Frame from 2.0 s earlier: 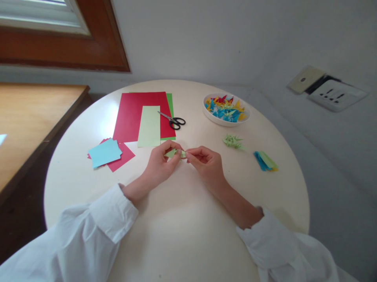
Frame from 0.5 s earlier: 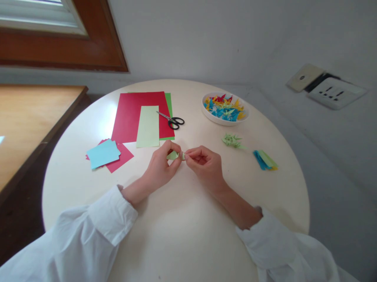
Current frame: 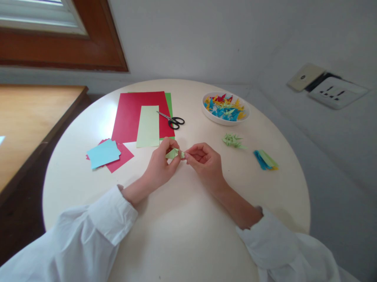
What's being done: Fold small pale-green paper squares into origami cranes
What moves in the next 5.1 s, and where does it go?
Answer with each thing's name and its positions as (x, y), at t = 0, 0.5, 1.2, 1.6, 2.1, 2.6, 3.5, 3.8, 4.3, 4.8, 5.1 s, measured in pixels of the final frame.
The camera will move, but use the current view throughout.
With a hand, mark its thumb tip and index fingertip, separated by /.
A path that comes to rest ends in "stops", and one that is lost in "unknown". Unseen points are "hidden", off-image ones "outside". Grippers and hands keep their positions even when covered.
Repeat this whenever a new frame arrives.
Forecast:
partly folded pale-green paper crane: (176, 154) (175, 154) (174, 154) (173, 153) (181, 151) stops
left hand: (178, 156)/(177, 151) (176, 155)/(176, 151) (177, 156)/(176, 151) (178, 156)/(178, 152) (182, 153)/(179, 147) (180, 157)/(181, 150) (187, 153)/(179, 146) (183, 155)/(179, 146) (183, 152)/(178, 145) (183, 152)/(177, 145) (180, 155)/(177, 146)
right hand: (183, 154)/(190, 152) (184, 152)/(190, 151) (184, 152)/(189, 149) (182, 154)/(187, 149) (187, 152)/(190, 150) (188, 152)/(187, 150) (188, 151)/(184, 155) (187, 152)/(181, 155) (187, 153)/(178, 153) (189, 154)/(177, 152) (188, 152)/(183, 153)

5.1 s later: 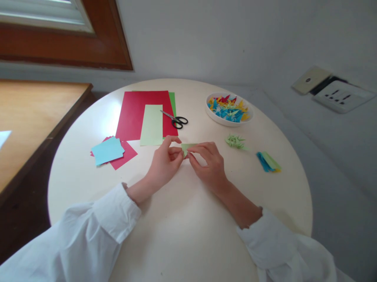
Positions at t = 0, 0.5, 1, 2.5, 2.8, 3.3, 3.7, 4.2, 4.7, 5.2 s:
left hand: (184, 155)/(181, 146) (182, 157)/(186, 149) (185, 156)/(187, 150) (188, 152)/(186, 153) (187, 152)/(185, 155) (188, 152)/(183, 157) (189, 151)/(182, 158) (189, 148)/(184, 154) stops
right hand: (191, 152)/(186, 153) (191, 151)/(190, 152) (190, 154)/(194, 155) (190, 154)/(190, 157) (189, 155)/(190, 158) (188, 154)/(190, 156) stops

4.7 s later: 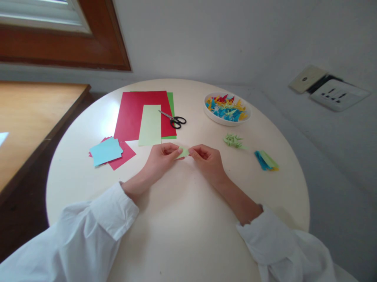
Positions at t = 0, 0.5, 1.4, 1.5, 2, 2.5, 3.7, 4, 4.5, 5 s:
left hand: (187, 148)/(183, 153) (186, 149)/(183, 153) (186, 150)/(183, 154) (186, 149)/(183, 154) (185, 150)/(183, 154) (186, 150)/(183, 155) (187, 154)/(183, 162) (185, 153)/(184, 159) (187, 156)/(186, 149) (183, 151)/(183, 152)
right hand: (189, 150)/(189, 154) (189, 150)/(188, 154) (186, 153)/(187, 156) (185, 154)/(186, 155) (185, 153)/(186, 159) (186, 152)/(187, 158) (189, 150)/(190, 152) (191, 148)/(191, 150) (192, 147)/(194, 145) (186, 151)/(186, 149)

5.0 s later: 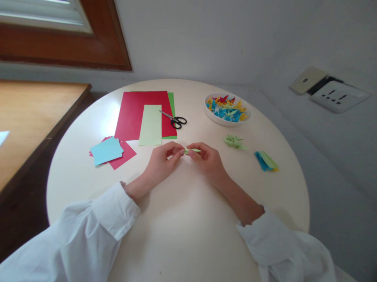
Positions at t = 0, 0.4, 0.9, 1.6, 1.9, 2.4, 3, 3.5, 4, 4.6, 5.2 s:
left hand: (183, 151)/(183, 153) (184, 152)/(183, 154) (185, 154)/(186, 154) (188, 155)/(185, 154) (188, 153)/(184, 153) (189, 156)/(187, 156) (191, 154)/(183, 153) stops

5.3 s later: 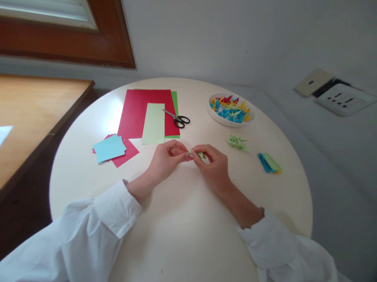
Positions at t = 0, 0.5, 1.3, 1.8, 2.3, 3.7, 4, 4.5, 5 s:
partly folded pale-green paper crane: (197, 155) (197, 154) (196, 153) (193, 151) (189, 149) (186, 150) (182, 152) stops
left hand: (196, 153)/(186, 152) (194, 153)/(186, 152) (193, 153)/(186, 151) (194, 152)/(186, 151) (187, 155)/(185, 152) (189, 151)/(189, 150) (189, 153)/(188, 151) (189, 150)/(190, 151) (189, 149)/(188, 151)

